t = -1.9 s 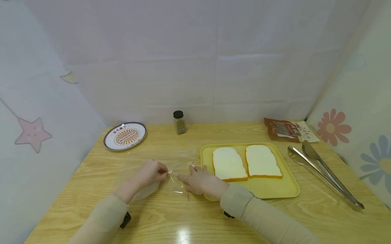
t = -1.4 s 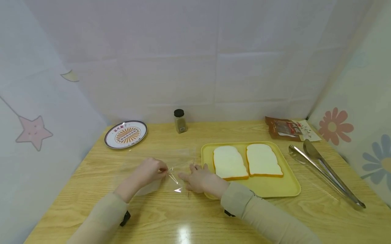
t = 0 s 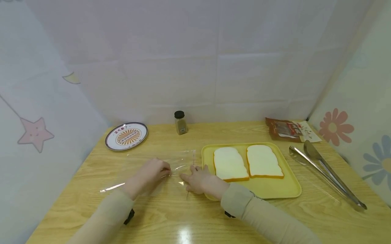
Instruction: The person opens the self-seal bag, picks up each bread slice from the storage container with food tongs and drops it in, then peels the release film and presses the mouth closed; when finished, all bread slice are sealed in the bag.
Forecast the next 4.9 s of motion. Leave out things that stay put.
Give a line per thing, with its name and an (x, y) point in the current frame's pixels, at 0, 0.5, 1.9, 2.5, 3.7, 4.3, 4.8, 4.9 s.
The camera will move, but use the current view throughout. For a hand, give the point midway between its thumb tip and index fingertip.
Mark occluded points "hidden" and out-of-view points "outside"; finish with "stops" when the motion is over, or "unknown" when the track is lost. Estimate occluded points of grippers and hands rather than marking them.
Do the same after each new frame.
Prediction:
left hand: (165, 174) (165, 172) (165, 172) (158, 160) (153, 169) (154, 168) stops
right hand: (177, 183) (178, 182) (177, 182) (178, 182) (182, 172) (177, 178) (182, 173) (187, 170)

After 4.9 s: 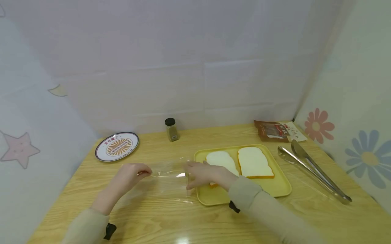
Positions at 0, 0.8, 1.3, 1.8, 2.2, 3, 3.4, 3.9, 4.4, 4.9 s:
metal food tongs: (313, 169) (313, 169) (313, 169) (313, 169) (317, 170) (308, 203) (299, 206) (289, 200) (280, 190) (274, 182)
right hand: (179, 177) (293, 163) (309, 170) (307, 176) (310, 174) (305, 209) (294, 212) (282, 205) (274, 195) (266, 184)

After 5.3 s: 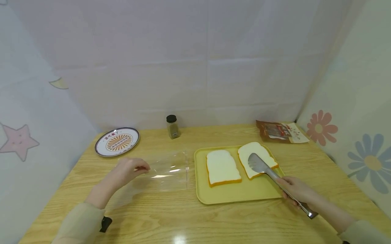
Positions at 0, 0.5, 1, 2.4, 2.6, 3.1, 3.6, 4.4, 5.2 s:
metal food tongs: (279, 181) (282, 175) (265, 178) (220, 174) (216, 173) (209, 173) (208, 174) (197, 173) (185, 172)
white bread slice: (257, 160) (256, 155) (232, 165) (189, 174) (185, 174) (180, 175) (178, 177) (167, 174) (156, 174)
right hand: (272, 185) (277, 179) (263, 182) (220, 176) (216, 175) (210, 174) (209, 175) (198, 176) (185, 175)

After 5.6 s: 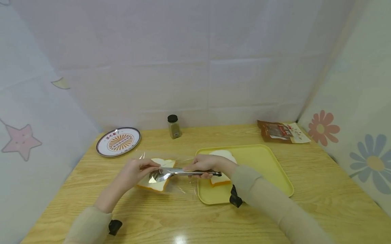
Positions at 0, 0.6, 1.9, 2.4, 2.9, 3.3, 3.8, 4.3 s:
metal food tongs: (183, 173) (184, 172) (239, 166) (268, 185) (282, 206) (274, 210) (258, 204) (247, 192)
left hand: (152, 169) (149, 168) (145, 164) (145, 165) stops
right hand: (183, 175) (184, 174) (235, 171) (263, 189) (278, 210) (269, 216) (254, 210) (240, 196)

